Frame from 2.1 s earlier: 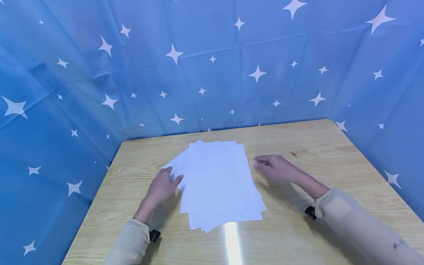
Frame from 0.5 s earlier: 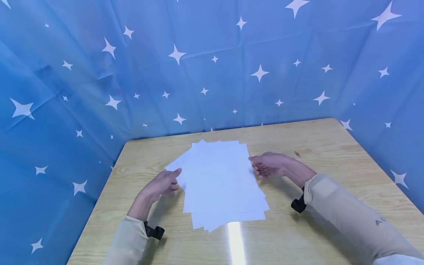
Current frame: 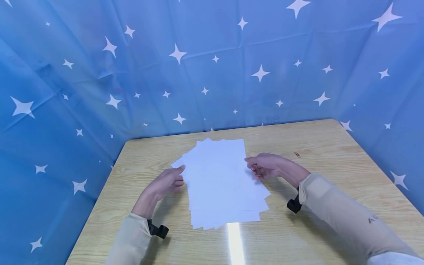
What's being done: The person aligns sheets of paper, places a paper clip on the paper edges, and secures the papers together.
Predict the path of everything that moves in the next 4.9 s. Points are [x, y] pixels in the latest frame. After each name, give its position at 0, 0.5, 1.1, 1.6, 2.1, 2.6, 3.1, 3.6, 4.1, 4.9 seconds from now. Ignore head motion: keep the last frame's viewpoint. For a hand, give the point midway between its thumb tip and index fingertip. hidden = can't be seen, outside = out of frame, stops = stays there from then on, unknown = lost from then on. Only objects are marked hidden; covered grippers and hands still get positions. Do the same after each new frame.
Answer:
right hand: [253, 166] [256, 164] [251, 165] [246, 165] [247, 161] [246, 162] [249, 165] [245, 165] [246, 165] [245, 162]

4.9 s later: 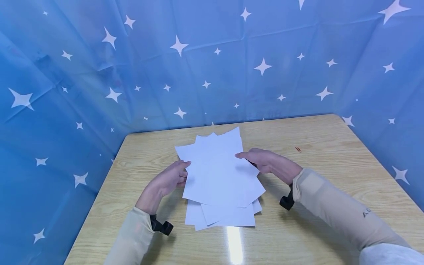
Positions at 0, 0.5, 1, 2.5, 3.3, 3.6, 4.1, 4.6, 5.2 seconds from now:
stack of white paper sheets: [218, 176] [217, 176] [219, 177] [218, 173] [221, 164] [220, 149] [223, 121] stops
left hand: [191, 162] [190, 163] [190, 163] [197, 170] [200, 160] [200, 148] [201, 138] stops
right hand: [246, 157] [246, 157] [246, 159] [248, 163] [253, 155] [254, 144] [261, 131] stops

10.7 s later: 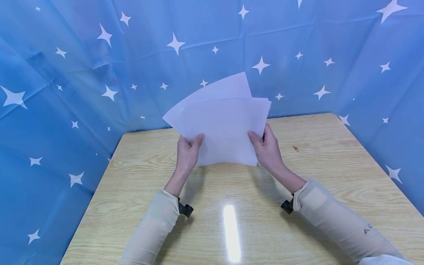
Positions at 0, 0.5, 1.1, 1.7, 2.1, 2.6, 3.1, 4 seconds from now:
stack of white paper sheets: [223, 125] [225, 127] [227, 129] stops

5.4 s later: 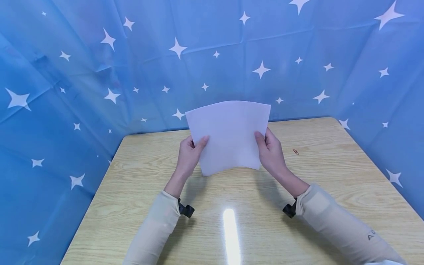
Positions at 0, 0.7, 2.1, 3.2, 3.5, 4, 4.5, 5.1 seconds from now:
stack of white paper sheets: [229, 135] [230, 135] [230, 136] [231, 134] [231, 135] [232, 143] [232, 149] [233, 156]
left hand: [213, 136] [216, 137] [215, 135] [217, 136] [217, 137] [217, 138] [217, 140] [218, 145]

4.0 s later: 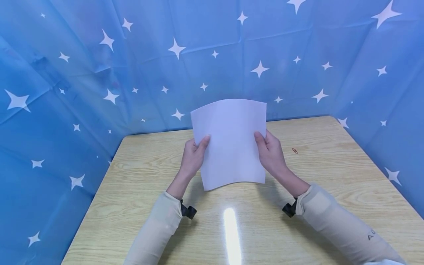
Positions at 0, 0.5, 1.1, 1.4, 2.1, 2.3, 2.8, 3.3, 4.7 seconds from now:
stack of white paper sheets: [231, 143] [231, 149] [232, 155] [234, 160] [235, 168] [236, 169] [236, 171] [235, 173] [237, 175]
left hand: [216, 137] [216, 140] [217, 144] [219, 146] [221, 155] stops
right hand: [259, 131] [258, 134] [258, 135] [259, 138] [259, 147] [259, 148] [258, 151] [258, 153] [266, 151]

